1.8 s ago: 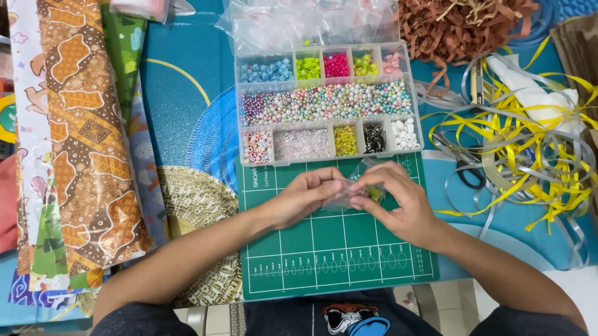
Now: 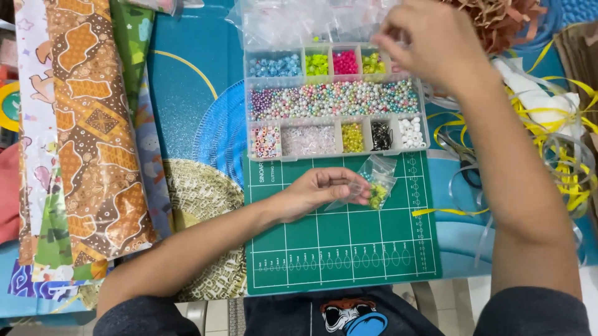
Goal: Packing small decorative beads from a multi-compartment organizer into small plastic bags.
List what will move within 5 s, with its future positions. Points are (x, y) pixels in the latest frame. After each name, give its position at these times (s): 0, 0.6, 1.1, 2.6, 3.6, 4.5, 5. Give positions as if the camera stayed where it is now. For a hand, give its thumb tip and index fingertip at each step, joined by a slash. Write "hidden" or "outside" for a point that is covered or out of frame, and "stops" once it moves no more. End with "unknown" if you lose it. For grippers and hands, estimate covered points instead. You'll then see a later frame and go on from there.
pinch of hot pink beads: hidden hidden (352, 58) (364, 170) (363, 169) (344, 198) (345, 199)
left hand: (350, 192)/(367, 185) (346, 174)/(369, 176) stops
right hand: (366, 52)/(373, 45) (344, 64)/(341, 59) (354, 68)/(351, 62) (365, 169)/(362, 165) (363, 169)/(356, 161) (369, 168)/(362, 161) (371, 170)/(364, 169)

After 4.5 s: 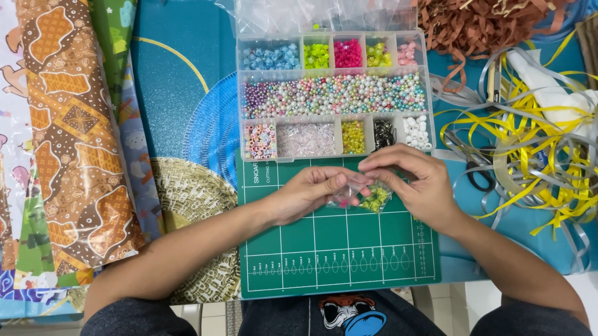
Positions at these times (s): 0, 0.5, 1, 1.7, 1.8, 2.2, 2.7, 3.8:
pinch of hot pink beads: (343, 202) (343, 202) (343, 202) (360, 174) (359, 174) (339, 202) stops
right hand: (371, 171)/(362, 164) (372, 174)/(364, 173) (366, 175)/(366, 181) (364, 175)/(366, 148) (365, 175)/(365, 149) (357, 182)/(356, 175) (371, 118)/(368, 113) (355, 66)/(349, 61)

